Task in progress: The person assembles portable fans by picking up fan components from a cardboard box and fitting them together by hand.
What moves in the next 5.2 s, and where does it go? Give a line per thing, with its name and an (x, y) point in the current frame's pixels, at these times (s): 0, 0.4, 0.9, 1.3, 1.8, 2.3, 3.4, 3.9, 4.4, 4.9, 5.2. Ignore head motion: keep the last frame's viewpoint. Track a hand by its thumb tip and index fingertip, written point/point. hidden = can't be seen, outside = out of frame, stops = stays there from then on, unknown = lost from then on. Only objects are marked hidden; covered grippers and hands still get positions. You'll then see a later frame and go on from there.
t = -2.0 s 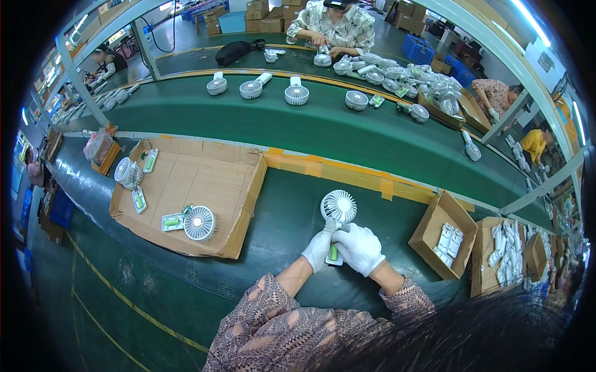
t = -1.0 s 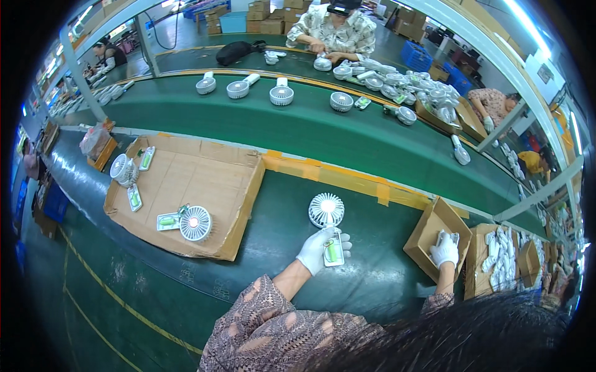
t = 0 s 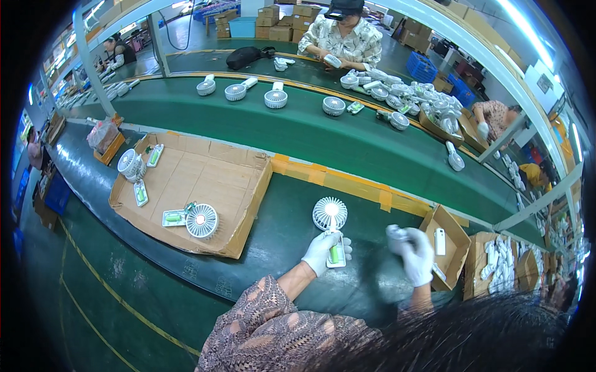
white handheld fan: (332, 224) (330, 223) (335, 220) (336, 219) (336, 216) (331, 215) (352, 219) (355, 219) (357, 217) (357, 226) (328, 113)
white plastic handle cover: (397, 233) (346, 239) (350, 240) (347, 241) (346, 242) (346, 243) (350, 247) (350, 247) (351, 243) (347, 204) (322, 101)
left hand: (339, 235)/(343, 235) (336, 233)/(342, 229) (328, 217)/(348, 222) (331, 220)/(350, 226) (348, 230)/(349, 227) (345, 229)/(344, 225) (356, 238)/(353, 232) (357, 242)/(356, 232) (355, 242)/(354, 230) (330, 233)/(333, 217) (319, 230)/(319, 213)
right hand: (404, 243)/(405, 232) (348, 249)/(354, 237) (348, 259)/(359, 240) (346, 255)/(354, 240) (352, 253)/(359, 245) (344, 256)/(351, 243) (350, 254)/(351, 245) (351, 251)/(346, 245) (352, 251)/(347, 246) (366, 230)/(356, 234) (366, 169)/(373, 161)

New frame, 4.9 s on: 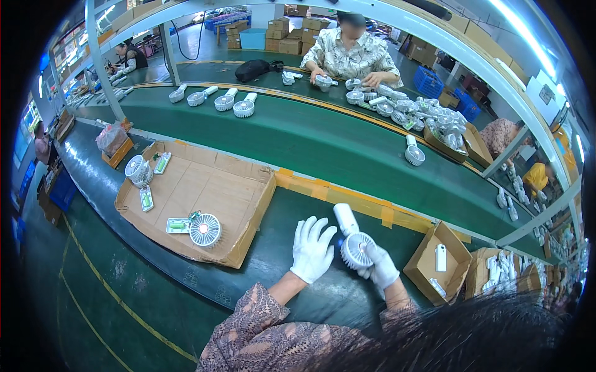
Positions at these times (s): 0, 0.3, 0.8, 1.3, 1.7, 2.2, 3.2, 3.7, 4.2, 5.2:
white handheld fan: (355, 242) (330, 129) stops
white plastic handle cover: (346, 219) (324, 117) stops
white handheld fan: (198, 229) (198, 229) (194, 228) (196, 231) (225, 197) (363, 267) (348, 230) (302, 283) (286, 312) (302, 309)
large shallow cardboard tray: (197, 202) (197, 202) (197, 202) (197, 202) (197, 202) (197, 202) (185, 193) (183, 176) (194, 180) (205, 166)
left hand: (329, 247)/(333, 231) (319, 244)/(319, 228) (196, 223)/(190, 206) (206, 236)/(194, 210) (216, 198)/(207, 189) (341, 256)/(353, 261) (234, 206)/(233, 185) (231, 172)/(235, 154) (253, 179)/(243, 166) (166, 199)/(162, 196)
right hand: (366, 244)/(356, 248) (367, 184)/(374, 176) (356, 208)/(357, 200) (348, 225)/(347, 216) (342, 237)/(342, 227) (356, 281)/(365, 230) (341, 234)/(353, 223) (299, 297)/(304, 274) (289, 325)/(283, 308) (308, 318)/(296, 301)

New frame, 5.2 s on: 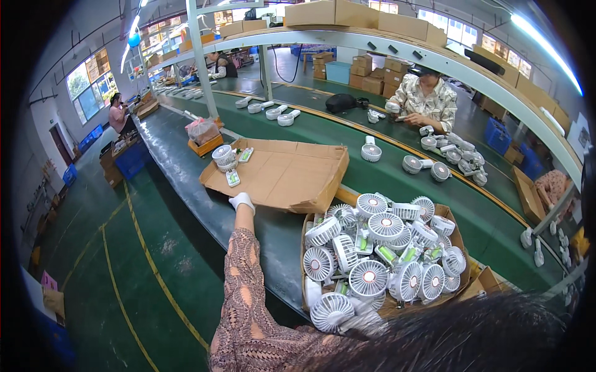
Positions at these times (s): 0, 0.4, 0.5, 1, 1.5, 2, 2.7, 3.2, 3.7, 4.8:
white handheld fan: (335, 312) (344, 318) (338, 322) (322, 332) (317, 323) hidden hidden (303, 312) hidden hidden
large shallow cardboard tray: (277, 174) (271, 205) (259, 212) (278, 204) (356, 184) (389, 194) (414, 269) (496, 198) (497, 179) (497, 179)
cardboard tray piled with fans: (384, 256) (384, 256) (384, 256) (384, 256) (384, 256) (384, 256) (384, 256) (384, 256) (384, 256) (368, 234)
small open cardboard box: (482, 286) (482, 286) (482, 286) (482, 286) (482, 286) (482, 286) (482, 286) (482, 286) (482, 286) (444, 315)
left hand: (234, 192)/(231, 190) (206, 211)/(204, 196) (203, 210)/(202, 193) (215, 150)/(229, 116) (308, 95)/(343, 64) (354, 91)/(368, 80) (342, 242)/(357, 211) (463, 152)/(461, 157) (467, 272)/(466, 258) (406, 301)/(440, 284)
right hand: (337, 324)/(331, 307) (344, 337)/(339, 313) (346, 331)/(341, 313) (331, 334)/(327, 309) (319, 330)/(322, 319) (314, 328)/(316, 314) (305, 324)/(305, 311) (315, 316)/(314, 304) (313, 326)/(312, 314) (285, 338)/(280, 325)

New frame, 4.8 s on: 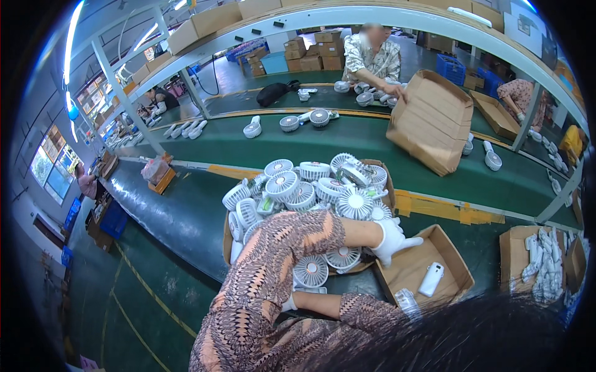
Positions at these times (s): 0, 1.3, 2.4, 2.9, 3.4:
white handheld fan: hidden (357, 279) (428, 259) (398, 221) (395, 217)
cardboard tray piled with fans: (309, 214) (267, 211) (225, 208) stops
small open cardboard box: (425, 270) (407, 248) (472, 254) (467, 273) (467, 273)
left hand: (381, 265)/(415, 237) (357, 261)/(354, 257) (279, 264)/(279, 250) (377, 274)/(387, 262) (360, 243)/(373, 252)
right hand: (275, 334)/(268, 323) (361, 285)/(371, 266) (432, 265)/(444, 248) (417, 217)/(392, 213) (420, 213)/(391, 195)

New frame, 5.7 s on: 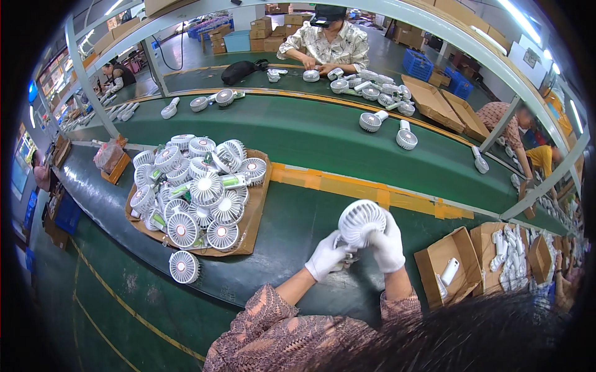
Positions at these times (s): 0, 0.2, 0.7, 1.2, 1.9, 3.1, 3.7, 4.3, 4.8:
white handheld fan: (359, 231) (359, 231) (324, 225) (318, 228) (319, 229) (340, 234) (341, 232) (321, 220) (303, 215)
white plastic handle cover: (450, 272) (450, 272) (450, 272) (450, 272) (450, 272) (450, 272) (455, 262) (338, 234) (339, 228)
left hand: (349, 247)/(351, 236) (357, 253)/(359, 246) (337, 234)/(344, 245) (339, 236)/(347, 246) (334, 234)/(347, 246) (337, 242)/(341, 246) (335, 243)/(340, 243) (330, 239)/(334, 237) (314, 225)/(331, 230)
right hand: (363, 235)/(366, 211) (368, 226)/(367, 212) (351, 251)/(352, 233) (353, 255)/(347, 247) (349, 246)/(343, 241) (409, 247)/(415, 238) (455, 250)/(461, 251) (338, 246)/(346, 229) (343, 247)/(352, 230)

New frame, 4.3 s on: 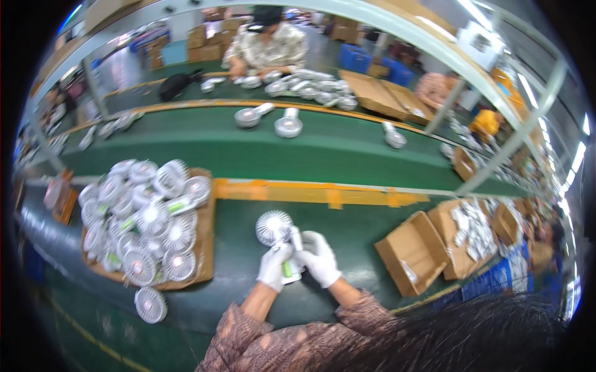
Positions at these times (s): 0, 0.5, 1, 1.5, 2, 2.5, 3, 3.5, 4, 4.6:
white handheld fan: (277, 237) (249, 234) (249, 237) (233, 243) (255, 243) (267, 282) (288, 135) stops
white plastic handle cover: (297, 244) (298, 238) (277, 255) (276, 259) (282, 263) (282, 197) (284, 122) stops
white handheld fan: (153, 217) (153, 217) (153, 217) (153, 217) (153, 217) (153, 217) (153, 217) (156, 222) (164, 221) (343, 229)
left hand: (290, 247)/(293, 245) (270, 236)/(289, 239) (267, 238)/(294, 237) (293, 242)/(296, 238) (305, 249)/(302, 241) (297, 249)/(299, 239) (287, 246)/(280, 231) (181, 214)/(157, 202) (182, 220)/(152, 207) (307, 245)/(298, 224)
right hand: (299, 253)/(303, 235) (304, 254)/(310, 235) (293, 268)/(297, 248) (305, 260)/(307, 251) (300, 264)/(299, 258) (331, 258)/(315, 262) (320, 185)/(321, 177) (318, 207)/(317, 199) (318, 222)/(315, 213) (348, 237)/(332, 218)

